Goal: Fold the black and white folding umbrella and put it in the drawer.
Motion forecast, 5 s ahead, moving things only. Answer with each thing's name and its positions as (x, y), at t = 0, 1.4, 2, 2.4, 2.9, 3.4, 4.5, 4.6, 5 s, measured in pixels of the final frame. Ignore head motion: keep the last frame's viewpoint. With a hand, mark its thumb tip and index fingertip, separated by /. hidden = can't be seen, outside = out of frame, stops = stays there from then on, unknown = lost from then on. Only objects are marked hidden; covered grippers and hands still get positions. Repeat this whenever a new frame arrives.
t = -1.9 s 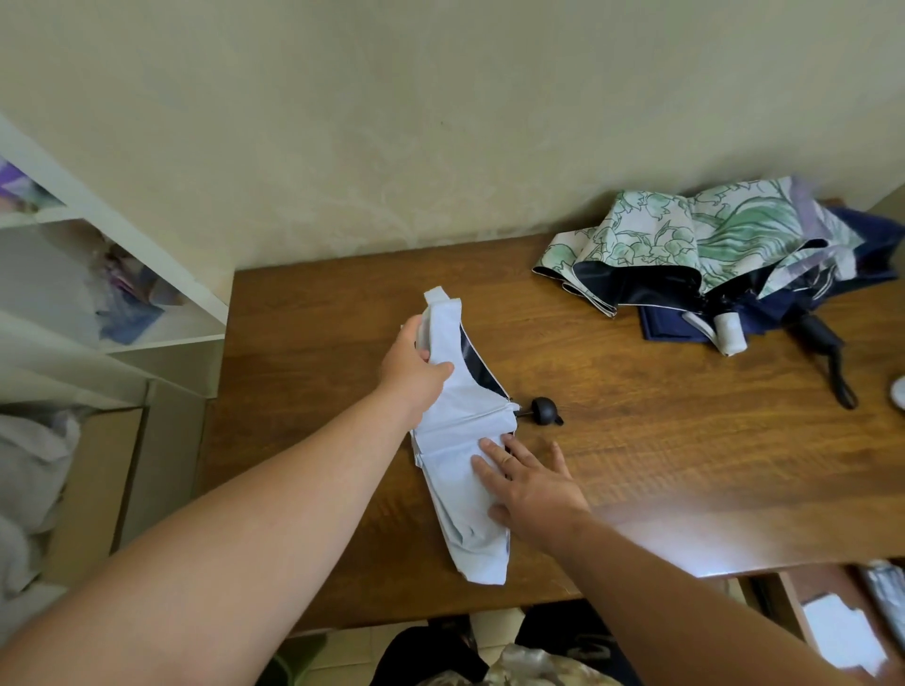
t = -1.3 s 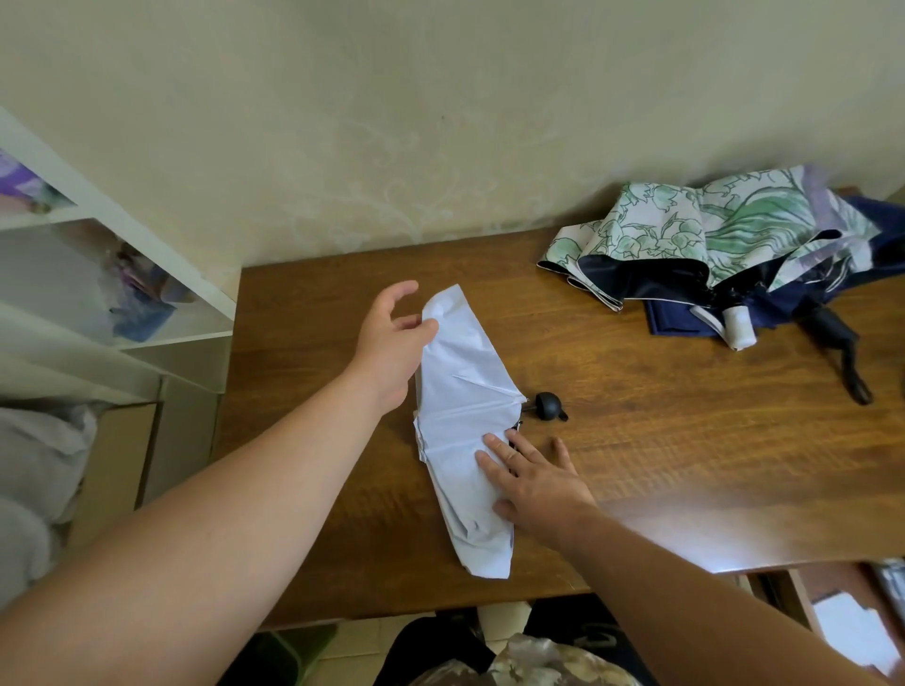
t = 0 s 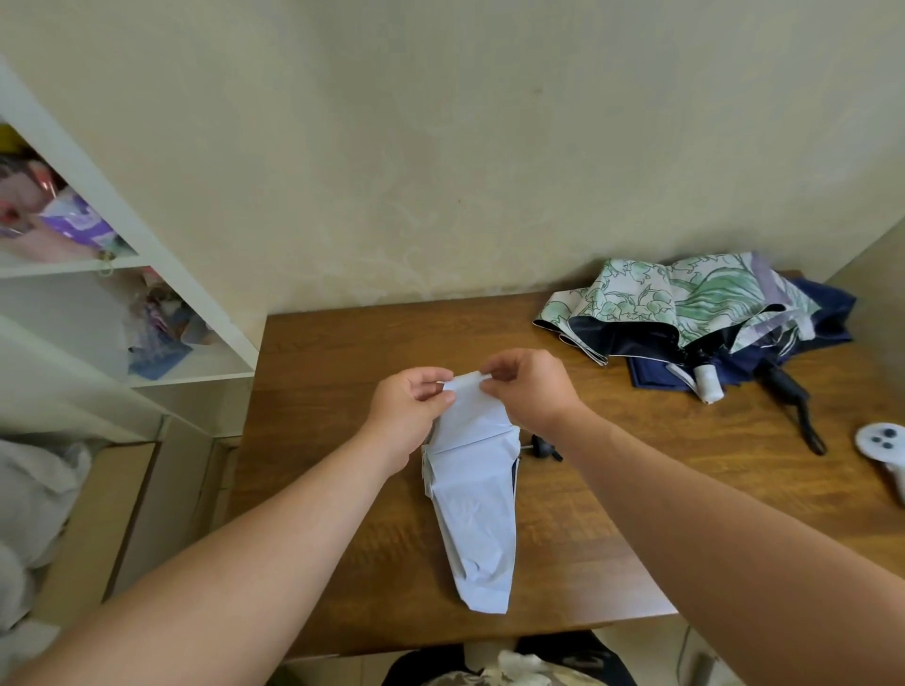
black and white folding umbrella: (474, 460) (475, 479) (475, 489) (482, 498) (488, 508) (485, 509) (474, 521) stops
left hand: (452, 393)/(451, 373) (464, 573)/(478, 556) (442, 610)/(470, 592) (436, 480)/(446, 455) (492, 520)/(485, 449) (477, 568)/(487, 511) (447, 646)/(499, 634) (456, 651)/(501, 634) (468, 652)/(503, 628)
right hand: (485, 383)/(480, 373) (511, 500)/(508, 496) (508, 585)/(496, 584) (516, 635)/(506, 611) (515, 642)/(506, 638) (515, 528)/(529, 504) (495, 469)/(491, 434) (518, 495)/(510, 433) (515, 529)/(495, 442)

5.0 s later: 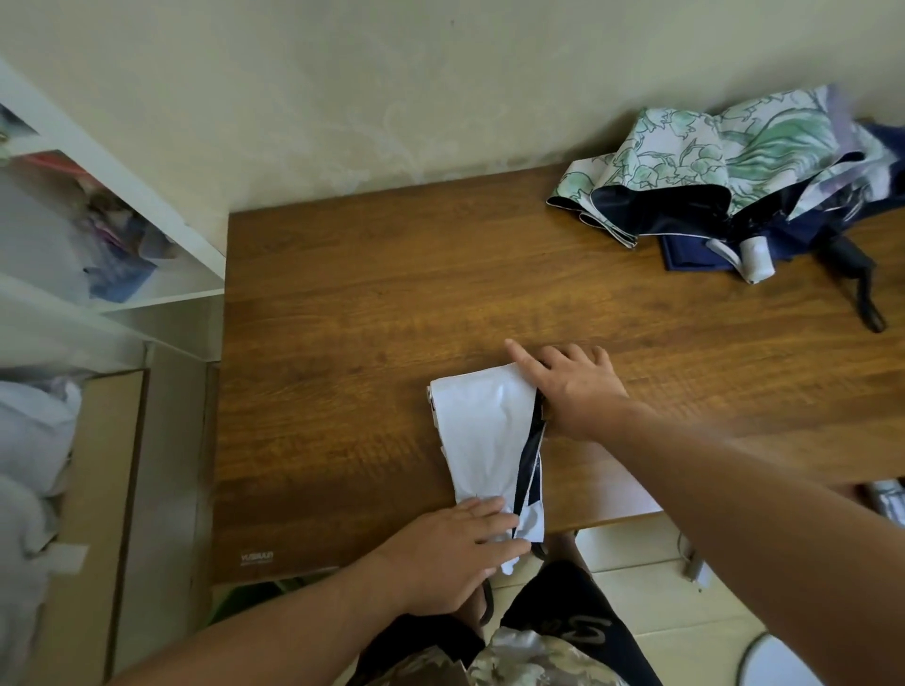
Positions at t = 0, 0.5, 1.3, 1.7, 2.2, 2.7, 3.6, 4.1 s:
left hand: (493, 555)/(528, 530) (501, 551)/(528, 523) (496, 525)/(498, 513) (504, 538)/(512, 483) (489, 403)/(490, 377) (485, 430)/(484, 359) (482, 441)/(488, 371) (454, 412)/(462, 401)
right hand: (536, 432)/(511, 341) (544, 388)/(539, 394) (486, 364)/(486, 336) (477, 427)/(479, 361) (487, 433)/(486, 368) (547, 425)/(526, 362) (547, 400)/(525, 359) (534, 402)/(533, 384)

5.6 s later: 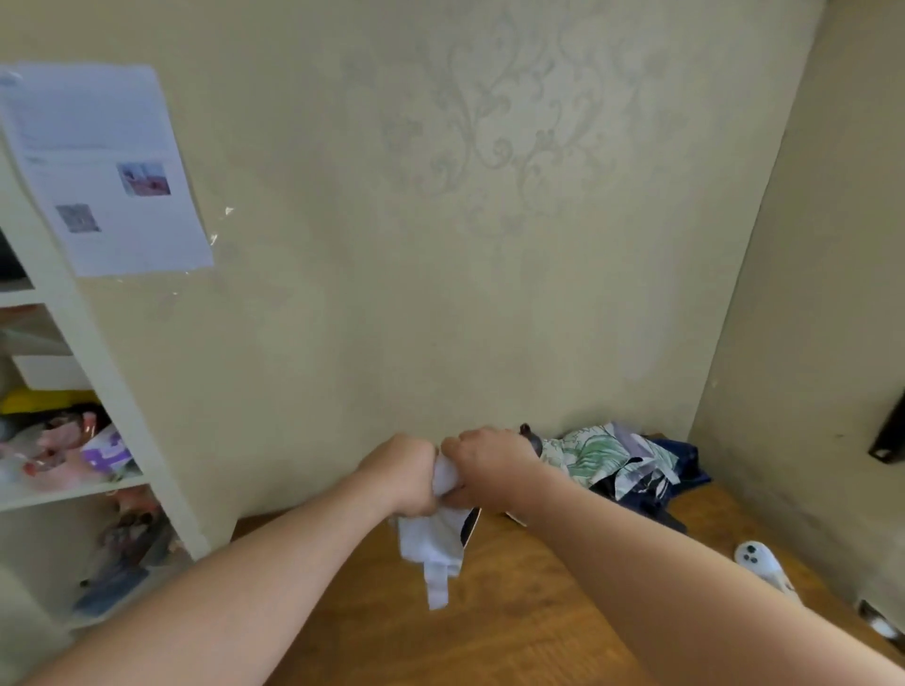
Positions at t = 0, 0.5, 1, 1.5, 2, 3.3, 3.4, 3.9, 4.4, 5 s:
black and white folding umbrella: (445, 488) (467, 478) (457, 504) (437, 493) (421, 500) (395, 491) (395, 488) (389, 496) (393, 506) (399, 504)
left hand: (423, 502)/(423, 487) (437, 502)/(431, 476) (440, 516)/(427, 495) (420, 519)/(402, 505) (407, 513)/(405, 493) (381, 511)/(370, 484) (383, 505)/(372, 479) (388, 512)/(366, 505) (399, 539)/(381, 524) (382, 506)/(374, 502)
right hand: (445, 493)/(455, 456) (504, 481)/(501, 464) (489, 524)/(485, 496) (467, 518)/(478, 479) (443, 507)/(448, 483) (411, 501)/(420, 477) (408, 505)/(423, 485) (404, 508)/(394, 467) (413, 513)/(412, 479) (409, 526)/(425, 512)

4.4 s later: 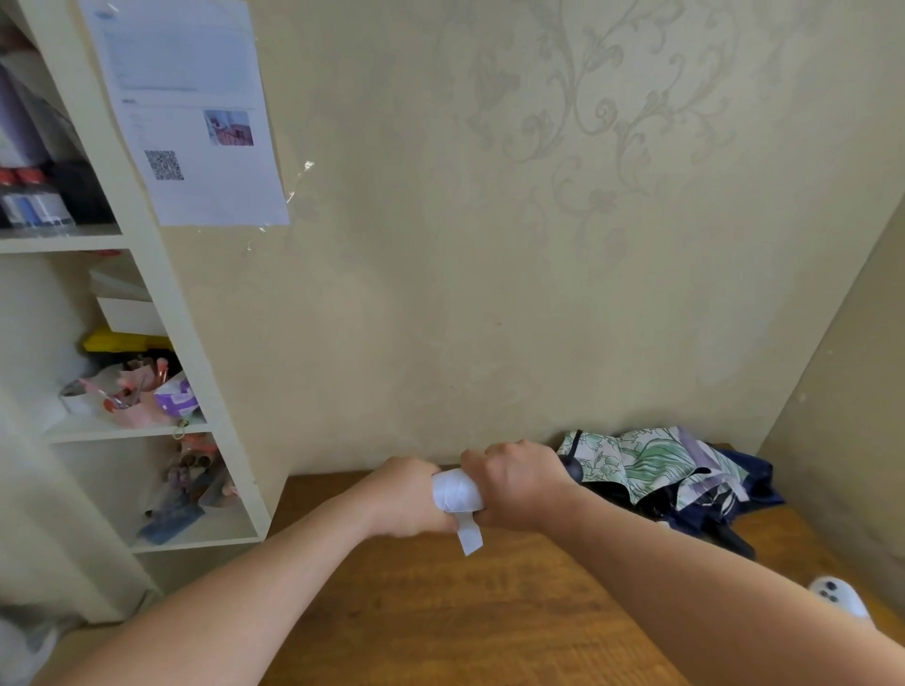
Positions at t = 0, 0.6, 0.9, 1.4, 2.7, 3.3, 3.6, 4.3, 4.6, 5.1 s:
black and white folding umbrella: (457, 491) (463, 489) (465, 495) (474, 462) (472, 451) (462, 457) (457, 440) (469, 439) (455, 455) (449, 459)
left hand: (464, 527)/(443, 508) (445, 489)/(439, 484) (441, 499)/(433, 504) (441, 496)/(446, 442) (439, 447)/(449, 445) (439, 442)/(432, 393) (443, 434)/(417, 401) (429, 451)/(430, 437) (420, 438)/(428, 450) (432, 442)/(419, 450)
right hand: (477, 501)/(478, 466) (473, 514)/(489, 501) (476, 516)/(475, 478) (487, 474)/(501, 461) (463, 486)/(471, 483) (456, 484)/(447, 475) (451, 465)/(470, 439) (460, 454)/(468, 434) (446, 454)/(449, 453) (460, 452)/(450, 441)

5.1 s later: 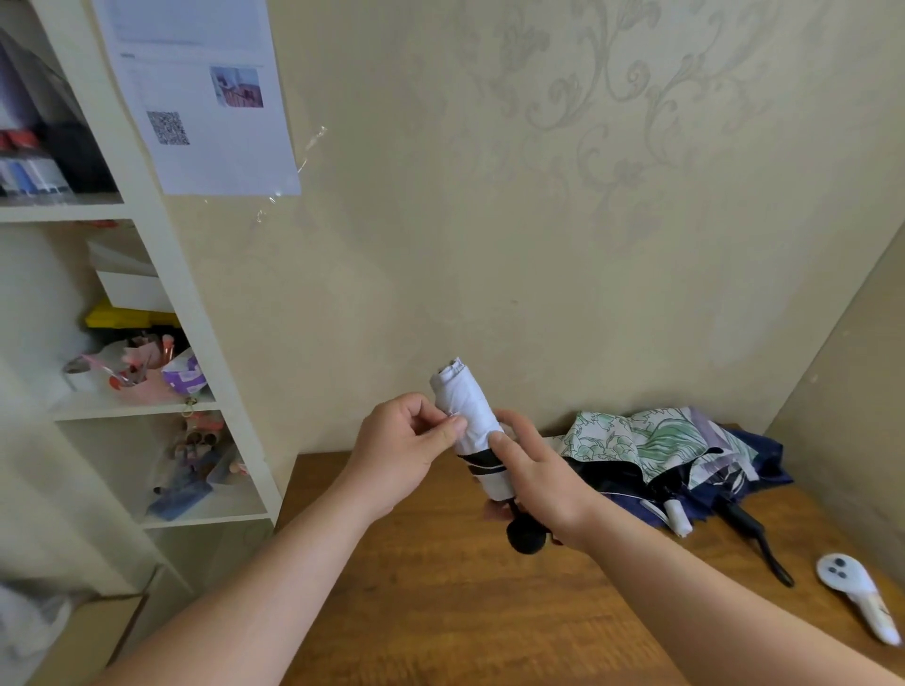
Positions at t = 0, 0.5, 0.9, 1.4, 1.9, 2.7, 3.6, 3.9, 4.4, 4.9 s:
black and white folding umbrella: (479, 438) (481, 477) (500, 455) (511, 455) (504, 459) (458, 450) (425, 425) (442, 434) (432, 435) (452, 431)
left hand: (461, 421)/(447, 429) (472, 462)/(450, 483) (482, 455)/(483, 455) (493, 428)/(490, 412) (499, 421)/(473, 407) (466, 402)/(439, 380) (427, 389)/(382, 383) (448, 401)/(395, 393) (431, 384)/(438, 416) (444, 381)/(415, 385)
right hand: (491, 432)/(479, 420) (473, 485)/(481, 472) (481, 461)/(505, 463) (507, 447)/(506, 474) (499, 437)/(499, 476) (480, 450)/(455, 486) (469, 490)/(481, 446) (457, 477)/(483, 450) (444, 477)/(475, 472) (475, 460)/(506, 464)

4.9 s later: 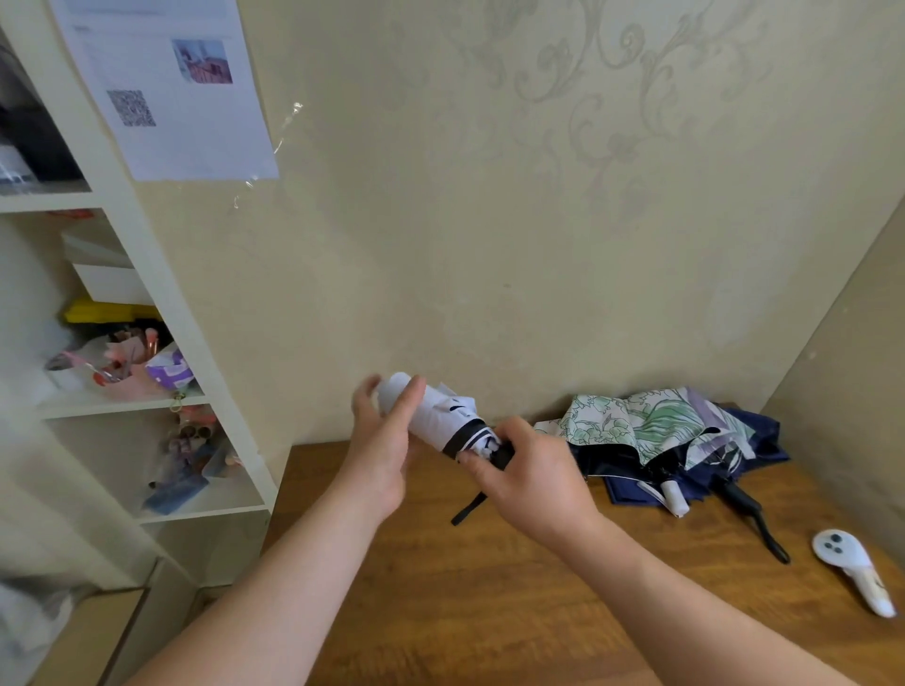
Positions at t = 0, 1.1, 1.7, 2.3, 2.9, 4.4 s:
black and white folding umbrella: (441, 421) (478, 464) (468, 459) (465, 485) (478, 490) (472, 482)
left hand: (431, 370)/(403, 375) (505, 485)/(483, 444) (488, 475)/(476, 440) (493, 526)/(481, 464) (502, 509)/(490, 469) (477, 532)/(478, 428)
right hand: (465, 451)/(498, 454) (512, 480)/(521, 442) (506, 477)/(520, 445) (486, 509)/(502, 470) (499, 487)/(503, 473) (478, 475)/(471, 497)

